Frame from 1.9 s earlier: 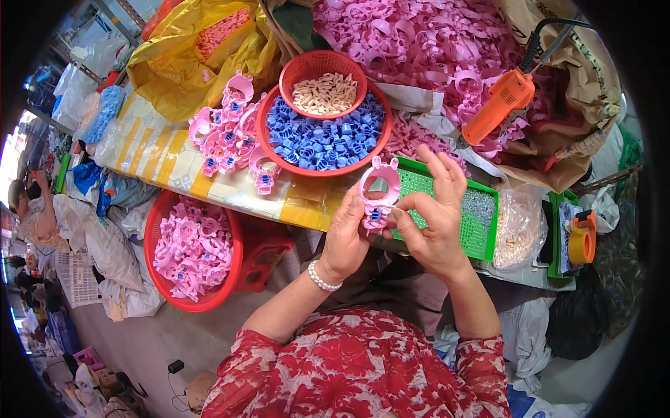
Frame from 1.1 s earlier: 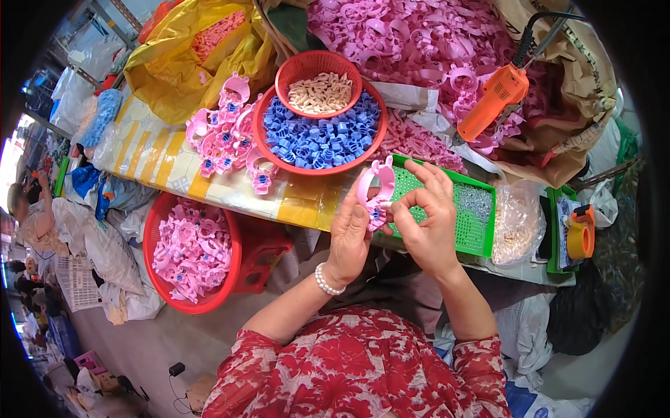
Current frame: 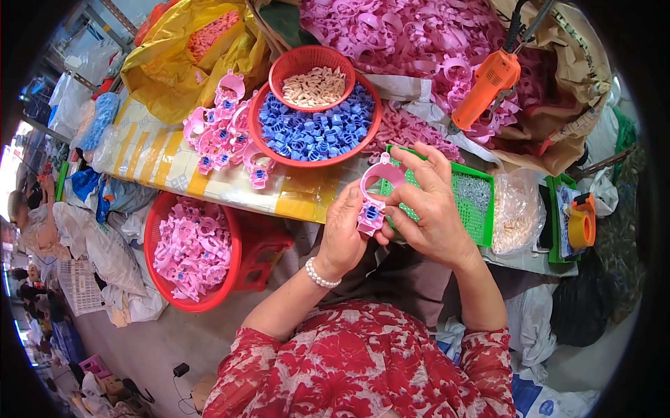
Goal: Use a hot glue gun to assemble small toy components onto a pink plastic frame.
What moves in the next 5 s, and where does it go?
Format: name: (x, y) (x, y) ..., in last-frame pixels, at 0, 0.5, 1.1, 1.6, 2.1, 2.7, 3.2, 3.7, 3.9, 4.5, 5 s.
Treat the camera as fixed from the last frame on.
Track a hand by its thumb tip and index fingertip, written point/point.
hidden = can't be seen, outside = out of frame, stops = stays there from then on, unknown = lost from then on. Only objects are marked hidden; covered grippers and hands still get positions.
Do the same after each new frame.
left hand: (350, 185)/(379, 178) (360, 188)/(385, 188) (364, 195)/(381, 186) (363, 197)/(378, 183) (356, 192)/(382, 183) (354, 194)/(377, 182) (354, 193)/(379, 183) (356, 193)/(380, 185) (352, 192)/(379, 184) (353, 186)/(384, 185) (360, 190)/(393, 197)
right hand: (397, 207)/(400, 199) (398, 213)/(391, 208) (391, 221)/(390, 210) (392, 221)/(395, 212) (389, 221)/(392, 212) (388, 221)/(392, 215) (388, 220)/(395, 214) (387, 221)/(392, 215) (387, 218)/(392, 213) (390, 217)/(392, 207) (410, 218)/(404, 205)

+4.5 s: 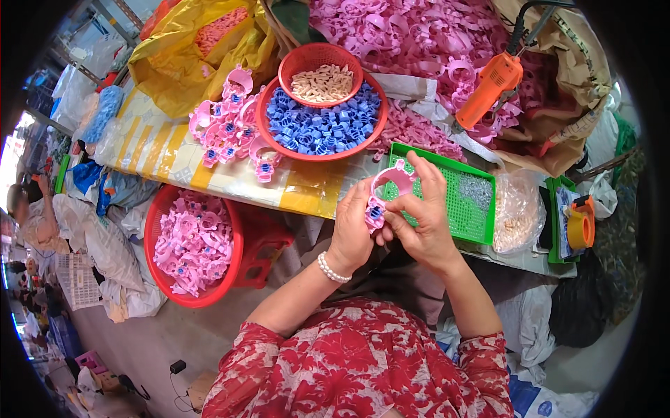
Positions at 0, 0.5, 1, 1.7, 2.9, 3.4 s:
pink bear-shaped plastic toy frame: (385, 193) (388, 202) (386, 209) (388, 207) stops
left hand: (359, 181)/(388, 180) (364, 185)/(397, 193) (367, 189)/(395, 201) (372, 186)/(392, 204) (372, 189)/(394, 208) (373, 189)/(397, 203)
right hand: (394, 212)/(397, 202) (415, 212)/(410, 199) (404, 226)/(404, 222) stops

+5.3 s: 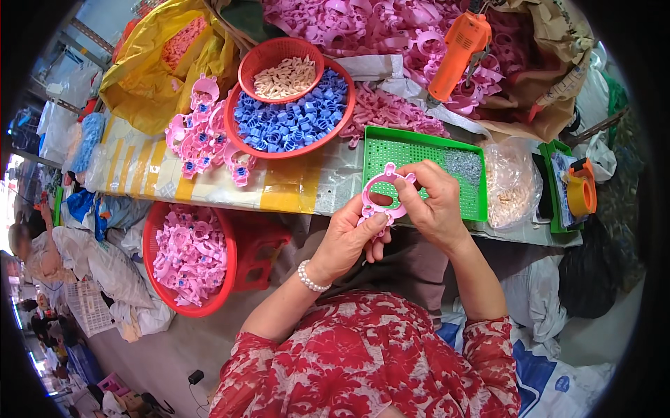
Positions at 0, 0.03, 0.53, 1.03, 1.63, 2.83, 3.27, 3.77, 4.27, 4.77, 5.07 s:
pink bear-shaped plastic toy frame: (384, 199) (384, 198) (382, 199) (374, 188) (374, 190) (373, 185) (353, 181) (417, 191) (414, 199) (411, 195) (407, 188)
small beige plastic peg: hidden hidden hidden hidden hidden hidden hidden hidden hidden (505, 202) (440, 212)
left hand: (380, 213)/(388, 201) (380, 212)/(388, 202) (378, 208)/(387, 203) (345, 194)/(371, 182) (357, 208)/(368, 183) (369, 200)/(374, 182) (351, 198)/(354, 180) (412, 207)/(416, 193) (409, 215)/(413, 201) (407, 212)/(411, 202) (405, 207)/(409, 195)
right hand: (397, 182)/(400, 174) (397, 181)/(400, 174) (395, 181)/(400, 177) (399, 204)/(406, 191) (383, 212)/(386, 205) (375, 210)/(393, 168) (470, 175)/(475, 162) (523, 195)/(523, 193) (509, 199)/(510, 192) (511, 202)/(513, 201) (446, 211)/(440, 207)

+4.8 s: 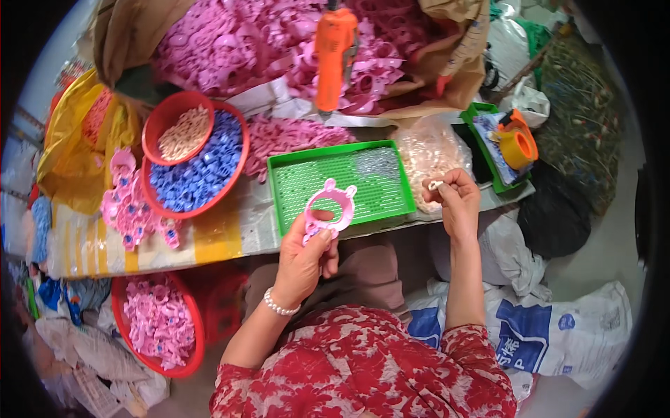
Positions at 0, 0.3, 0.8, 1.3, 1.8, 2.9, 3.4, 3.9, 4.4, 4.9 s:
pink bear-shaped plastic toy frame: (328, 212) (322, 206) (304, 203) (311, 207) (320, 214) (326, 228) (326, 228) (324, 225) (321, 215) (323, 219)
small beige plastic peg: hidden hidden (316, 217) (321, 223) (329, 228) hidden hidden hidden hidden (329, 234)
small beige plastic peg: (434, 185) (361, 220) (348, 232) (335, 243) (338, 237) hidden hidden hidden (309, 227) (310, 233)
left hand: (328, 229)/(330, 218) (324, 226)/(327, 212) (321, 227)/(309, 205) (324, 234)/(319, 209) (314, 231)/(323, 214) (304, 225)/(327, 214) (306, 226)/(327, 214) (307, 226)/(326, 212) (296, 226)/(311, 204) (295, 232)/(313, 211)
right hand: (440, 183)/(442, 182) (366, 218)/(358, 216) (331, 231)/(331, 230) (350, 244)/(343, 234) (348, 241)/(346, 235) (335, 231)/(325, 225) (332, 233)/(324, 225) (333, 227)/(319, 221) (336, 218)/(329, 206) (335, 199)/(336, 179)

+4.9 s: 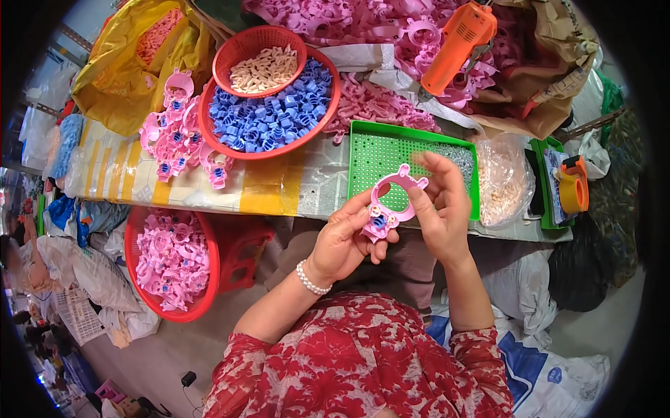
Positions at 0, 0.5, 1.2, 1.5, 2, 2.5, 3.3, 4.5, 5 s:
pink bear-shaped plastic toy frame: (392, 201) (388, 205) (380, 201) (381, 200) (372, 199) (374, 199) (373, 200) (325, 176) (323, 188)
small beige plastic peg: (394, 217) (385, 226) (380, 216) (379, 217) (378, 217) (382, 217) hidden hidden hidden
small beige plastic peg: (375, 211) hidden hidden hidden (360, 209) (359, 212) hidden hidden hidden
small pink plastic toy arm: hidden hidden hidden hidden hidden hidden hidden (372, 155) (364, 204)
left hand: (360, 206)/(382, 189) (371, 213)/(383, 195) (361, 211)/(366, 185) (364, 212)/(369, 188) (355, 208)/(367, 195) (370, 212)/(372, 200) (369, 214)/(373, 198) (312, 183)/(338, 154) (312, 202)/(346, 159)
right hand: (418, 185)/(424, 164) (399, 192)/(402, 178) (373, 223)/(378, 204) (374, 223)/(375, 210) (383, 221)/(385, 195) (397, 207)/(394, 192) (389, 214)/(388, 190) (376, 161)/(381, 162) (376, 217)/(370, 203)

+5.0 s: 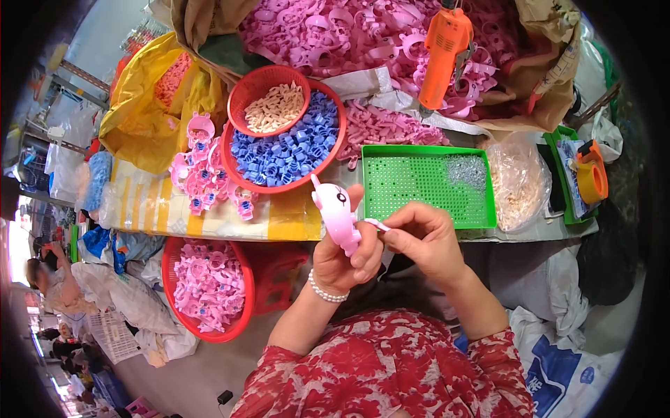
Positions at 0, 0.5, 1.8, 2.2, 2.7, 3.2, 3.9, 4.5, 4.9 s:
pink bear-shaped plastic toy frame: (336, 214) (336, 220) (362, 214) (372, 215) (376, 211) (359, 206) (368, 209) (371, 206) (387, 223)
small pink plastic toy arm: (377, 225) (389, 229) (386, 230) (395, 227) (398, 221) (384, 201) (392, 212) (394, 212) (409, 238)
small pink plastic toy arm: hidden hidden hidden hidden hidden hidden hidden (445, 152) (420, 212)
left hand: (327, 227)/(355, 185) (331, 240)/(359, 191) (347, 217)/(383, 191) (358, 223)/(389, 195) (355, 222)/(391, 199) (354, 218)/(359, 190) (360, 221)/(370, 203) (350, 213)/(373, 198) (365, 219)/(393, 199)
right hand: (389, 236)/(383, 223) (391, 241)/(386, 226) (391, 244)/(390, 234) (395, 243)/(397, 243) (396, 243)/(396, 239) (381, 216)/(386, 221) (434, 132)/(434, 130) (452, 159)/(454, 156) (422, 220)/(424, 213)

